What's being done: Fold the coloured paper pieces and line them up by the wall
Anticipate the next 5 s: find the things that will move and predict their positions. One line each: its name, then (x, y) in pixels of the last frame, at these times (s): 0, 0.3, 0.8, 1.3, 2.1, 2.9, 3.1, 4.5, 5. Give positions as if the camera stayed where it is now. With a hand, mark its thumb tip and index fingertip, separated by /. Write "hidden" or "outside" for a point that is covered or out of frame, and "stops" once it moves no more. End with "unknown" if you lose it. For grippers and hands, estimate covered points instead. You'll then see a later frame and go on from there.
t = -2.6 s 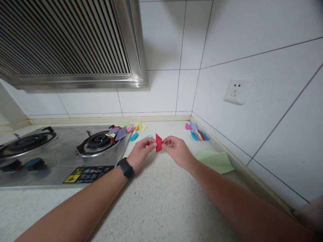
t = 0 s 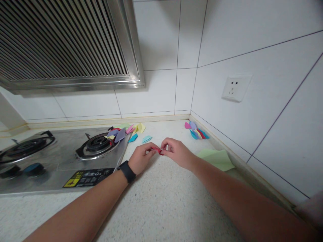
red folded paper: (159, 151) (160, 150) (157, 147) (157, 152) (185, 137) (182, 138) (183, 137) (189, 136) (188, 135)
left hand: (157, 150)/(160, 151) (158, 150)/(161, 150) (154, 149)/(158, 148) (154, 151)/(158, 151) (153, 156)/(158, 150) stops
right hand: (160, 152)/(162, 150) (161, 152)/(162, 150) (165, 145)/(164, 143) (168, 152)/(167, 152) (191, 138)/(195, 138) (188, 151)/(187, 145) (187, 151)/(188, 146) (188, 149)/(192, 146) (188, 148)/(190, 141)

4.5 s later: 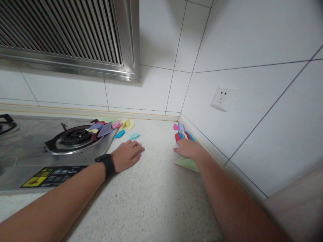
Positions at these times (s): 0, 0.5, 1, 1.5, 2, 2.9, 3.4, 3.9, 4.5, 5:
purple folded paper: (96, 126) (96, 126) (96, 126) (96, 126) (96, 126) (96, 126) (96, 126) (96, 126) (97, 126) (143, 134)
left hand: (141, 155)/(145, 152) (140, 155)/(145, 152) (140, 155)/(145, 151) (140, 155)/(144, 152) (140, 155)/(145, 152) (140, 155)/(145, 151) (141, 155)/(145, 152) (118, 130)/(122, 127) (93, 127)/(90, 129) (132, 137)/(134, 135)
right hand: (174, 149)/(179, 147) (175, 149)/(178, 142) (174, 148)/(177, 140) (175, 147)/(177, 138) (174, 149)/(178, 143) (166, 146)/(165, 141) (152, 162)/(148, 152) (152, 162)/(148, 152) (152, 162)/(148, 152) (155, 153)/(152, 144)

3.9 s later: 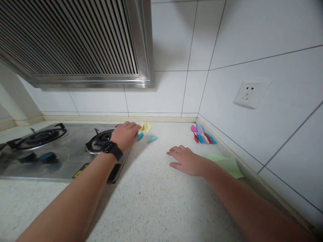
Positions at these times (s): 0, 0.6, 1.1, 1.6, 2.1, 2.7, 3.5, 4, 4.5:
purple folded paper: (121, 130) (120, 130) (161, 137) (166, 143) (166, 143) (166, 147) stops
left hand: (138, 133)/(141, 130) (117, 131)/(115, 133) (151, 140)/(152, 138) (157, 145)/(158, 144) (159, 146)/(160, 144) (158, 147)/(161, 147) (160, 148)/(162, 147) (162, 150)/(161, 149) (162, 150)/(162, 149)
right hand: (171, 164)/(167, 154) (171, 164)/(167, 154) (173, 156)/(170, 146) (175, 145)/(174, 144) (173, 146)/(172, 146) stops

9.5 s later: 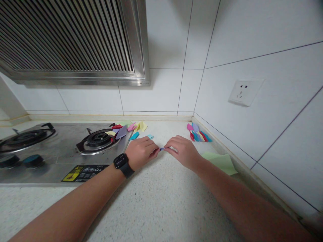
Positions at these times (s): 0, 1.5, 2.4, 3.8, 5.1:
purple folded paper: (162, 149) (163, 146) (162, 146) (162, 144) (162, 143)
left hand: (158, 150)/(157, 150) (159, 149)/(162, 146) (159, 149)/(161, 148) (156, 147)/(157, 145) (155, 145)/(157, 143)
right hand: (165, 150)/(166, 149) (166, 148)/(165, 148) (165, 147)/(165, 148) (168, 145)/(167, 145) (171, 144)/(170, 145)

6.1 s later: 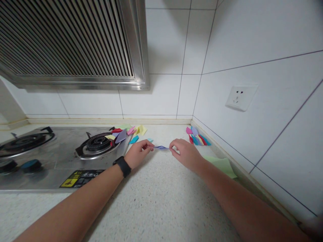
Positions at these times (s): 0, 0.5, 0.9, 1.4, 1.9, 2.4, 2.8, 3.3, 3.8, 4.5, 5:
purple folded paper: (161, 147) (163, 138) (183, 136) (186, 138) (188, 138) (188, 137) (189, 137) (189, 137) (189, 137) (189, 140) (189, 140)
left hand: (153, 147)/(154, 147) (150, 144)/(148, 137) (153, 152)/(154, 151) (153, 156)/(155, 150) (154, 156)/(156, 151) (154, 157)/(156, 152) (154, 158)/(156, 155) (154, 158)/(156, 158) stops
right hand: (173, 149)/(171, 150) (171, 154)/(168, 146) (178, 152)/(184, 146) (180, 150)/(187, 147) (182, 150)/(188, 147) (183, 150)/(188, 147) (183, 150)/(188, 146) (184, 150)/(189, 146) (181, 149)/(185, 146) (166, 169)/(162, 163) (165, 169)/(162, 164)

